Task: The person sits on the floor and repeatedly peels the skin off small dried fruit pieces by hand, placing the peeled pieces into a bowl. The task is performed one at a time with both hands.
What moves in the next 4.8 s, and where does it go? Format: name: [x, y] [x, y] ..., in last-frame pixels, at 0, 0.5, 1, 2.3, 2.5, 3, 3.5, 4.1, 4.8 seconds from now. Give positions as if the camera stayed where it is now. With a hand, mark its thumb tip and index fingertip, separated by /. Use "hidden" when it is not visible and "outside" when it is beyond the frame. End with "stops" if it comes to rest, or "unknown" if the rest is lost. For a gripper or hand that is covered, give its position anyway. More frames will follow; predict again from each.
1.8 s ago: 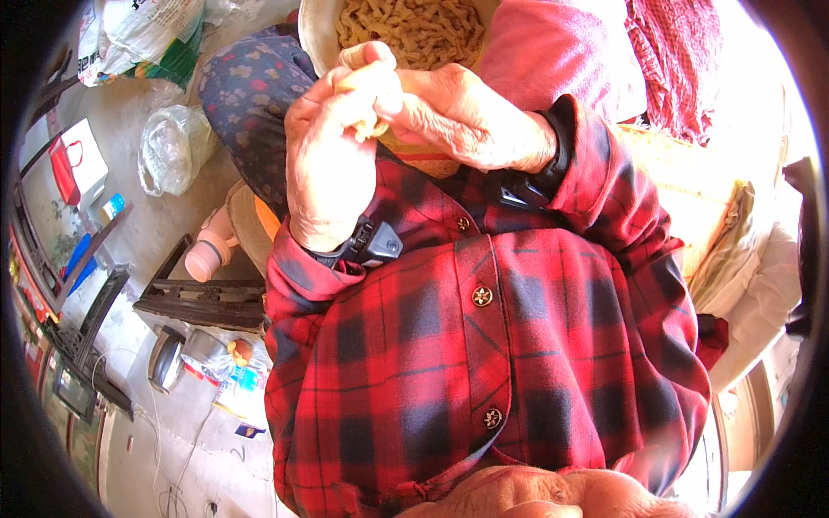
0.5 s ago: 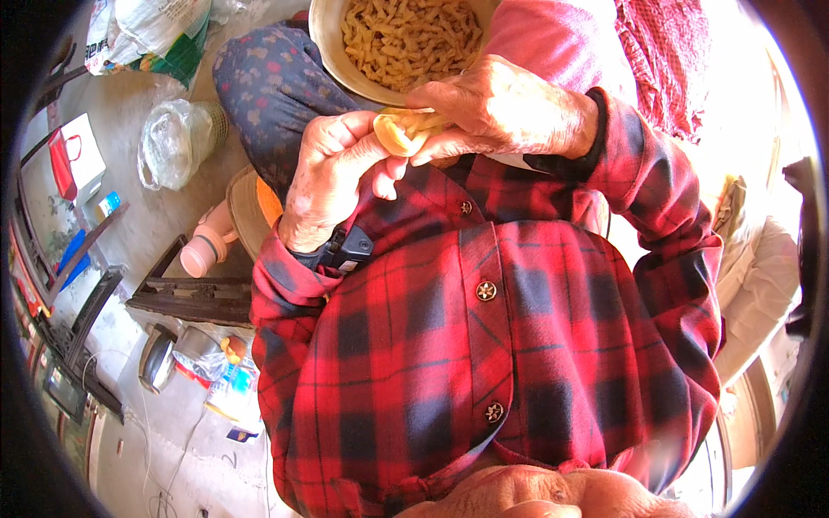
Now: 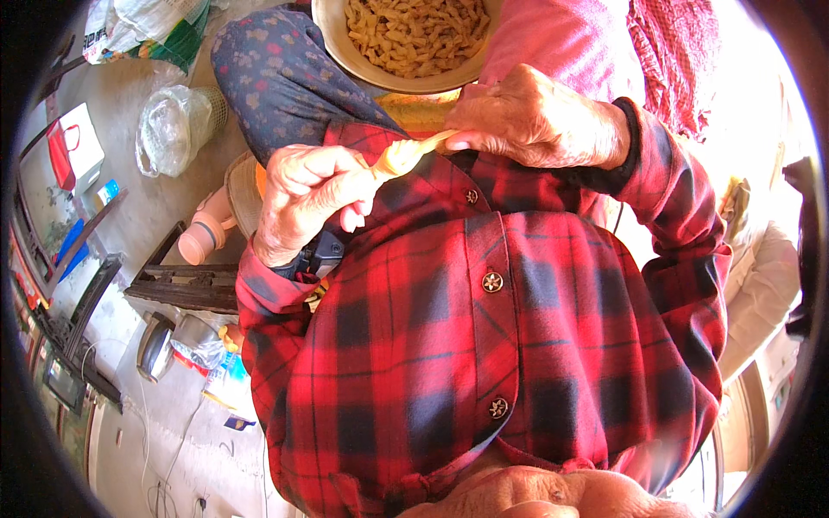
short pale yellow food strip: [404, 155] [417, 98] [416, 107] outside outside outside outside hidden hidden
left hand: [366, 173]/[365, 199] [285, 170]/[284, 200] [370, 114]/[387, 148] outside outside outside outside unknown
right hand: [464, 150]/[440, 130] [469, 106]/[466, 112] [466, 117]/[466, 117] outside outside outside outside outside outside

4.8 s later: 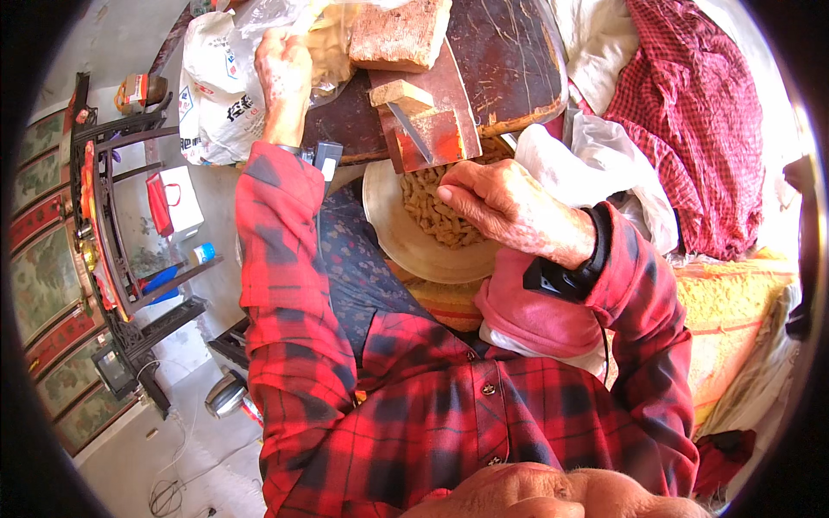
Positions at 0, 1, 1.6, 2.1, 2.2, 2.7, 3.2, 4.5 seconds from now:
long pale yellow food strip: hidden hidden hidden hidden hidden hidden [622, 183] [658, 371]
left hand: [295, 34]/[293, 35] [339, 115]/[331, 94] [384, 175]/[388, 161] [385, 181]/[388, 168] [386, 183]/[388, 170] [384, 184]/[386, 173] [398, 193]/[400, 180] [524, 242]/[525, 179]
right hand: [444, 196]/[461, 194] [612, 186]/[610, 187] [598, 179]/[600, 180] [594, 179]/[597, 181] [594, 179]/[597, 181] [588, 179]/[591, 181] [623, 167]/[621, 170] unknown

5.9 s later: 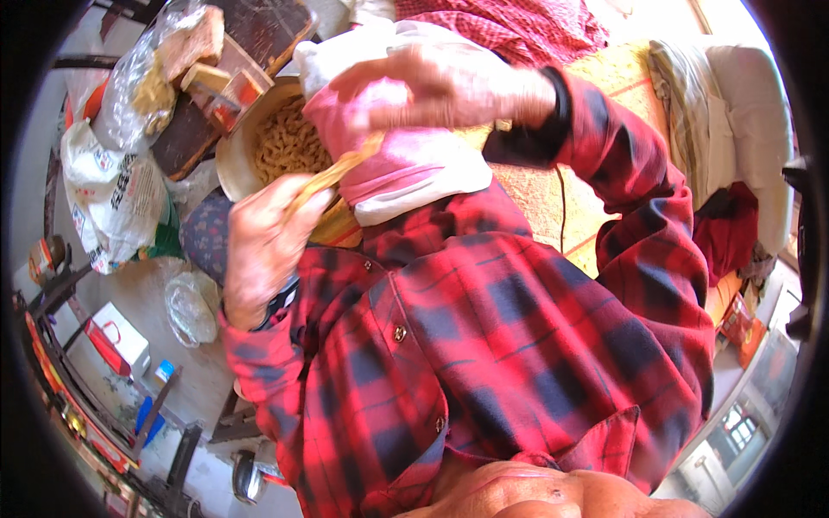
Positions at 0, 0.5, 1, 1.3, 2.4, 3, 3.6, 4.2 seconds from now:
long pale yellow food strip: [334, 172] [273, 210] [304, 184] [288, 233] [196, 253] [235, 178] [252, 171] [257, 170]
left hand: [320, 200]/[316, 191] [229, 262]/[226, 253] [290, 214]/[286, 204] [291, 251]/[289, 247] [153, 278]/[175, 296] [249, 193]/[239, 175] [272, 189]/[258, 178] [241, 186]/[236, 174]
right hand: [371, 128]/[345, 99] [371, 154]/[373, 153] [325, 173]/[290, 139] [311, 229]/[325, 215] [226, 261]/[237, 247] [270, 212]/[252, 195] [255, 176]/[271, 198] [260, 165]/[268, 183]

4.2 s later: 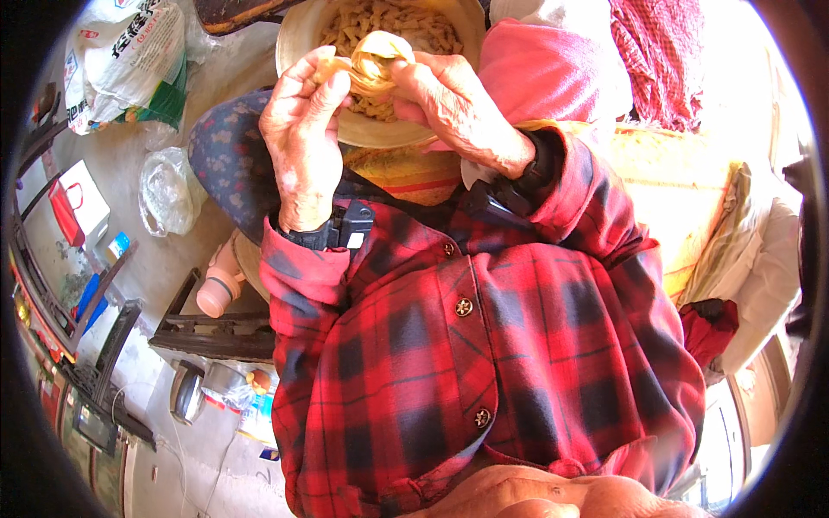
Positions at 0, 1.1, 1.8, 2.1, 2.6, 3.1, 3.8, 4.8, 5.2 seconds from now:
long pale yellow food strip: [373, 65] [364, 98] [378, 88] [368, 106] [374, 181] [380, 230] [417, 192] hidden hidden
left hand: [334, 76]/[327, 55] [347, 104]/[372, 88] [374, 85]/[381, 81] [360, 104]/[386, 118] [358, 184]/[381, 188] [339, 253]/[341, 273] [422, 219]/[407, 199] outside outside
right hand: [394, 64]/[379, 91] [382, 103]/[368, 114] [400, 113]/[405, 103] [388, 127]/[403, 111] [410, 198]/[395, 151] [437, 231]/[423, 200] [443, 207]/[435, 186] outside outside

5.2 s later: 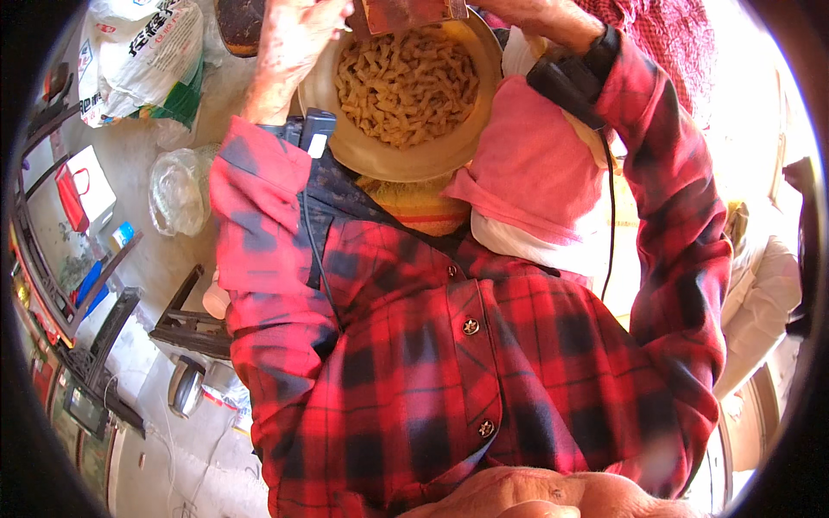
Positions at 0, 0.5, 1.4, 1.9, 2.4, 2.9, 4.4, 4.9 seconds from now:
long pale yellow food strip: hidden [428, 131] [319, 222] [373, 258] [241, 238] [384, 169] [376, 163] [389, 183]
left hand: outside [350, 127]/[343, 103] [305, 236]/[291, 205] [354, 272]/[346, 269] [245, 262]/[260, 218] [374, 191]/[390, 163] [350, 167]/[354, 141] [375, 198]/[392, 161]
right hand: outside [455, 145]/[441, 136] [378, 241]/[385, 225] [399, 261]/[412, 244] [308, 259]/[333, 234] [419, 220]/[402, 208] [389, 206]/[393, 192] [393, 222]/[395, 207]

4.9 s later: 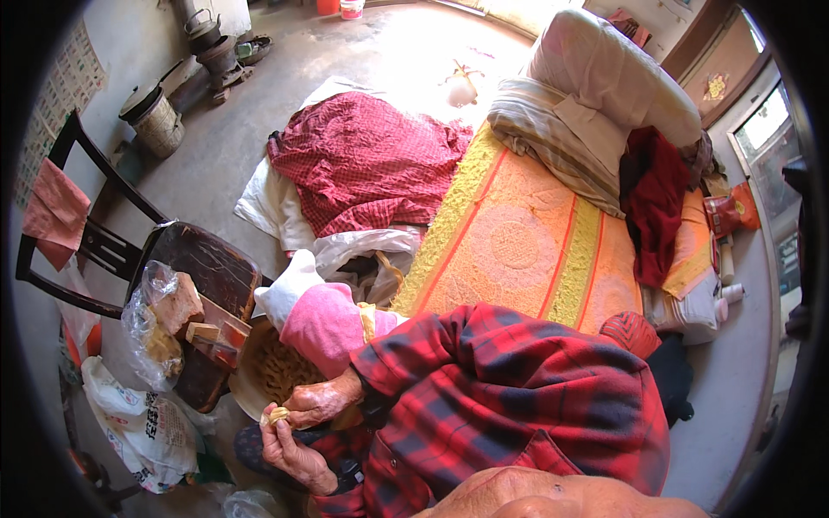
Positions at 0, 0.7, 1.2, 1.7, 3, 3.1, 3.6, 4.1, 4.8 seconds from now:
long pale yellow food strip: [278, 414] [290, 446] [290, 433] [291, 413] [320, 431] [316, 427] [321, 424] [318, 429] [231, 396]
left hand: [274, 423]/[272, 406] [286, 457]/[281, 436] [290, 442]/[286, 431] [290, 420]/[289, 414] [312, 451]/[321, 449] [309, 449]/[319, 443] [320, 438]/[327, 435] [328, 448]/[320, 440] [221, 417]/[225, 415]
right hand: [296, 428]/[298, 422] [301, 451]/[298, 444] [318, 435]/[315, 420] [319, 421]/[309, 411] [323, 414]/[327, 410] [322, 411]/[326, 409] [324, 408]/[329, 406] [322, 410]/[335, 408] [243, 385]/[244, 381]

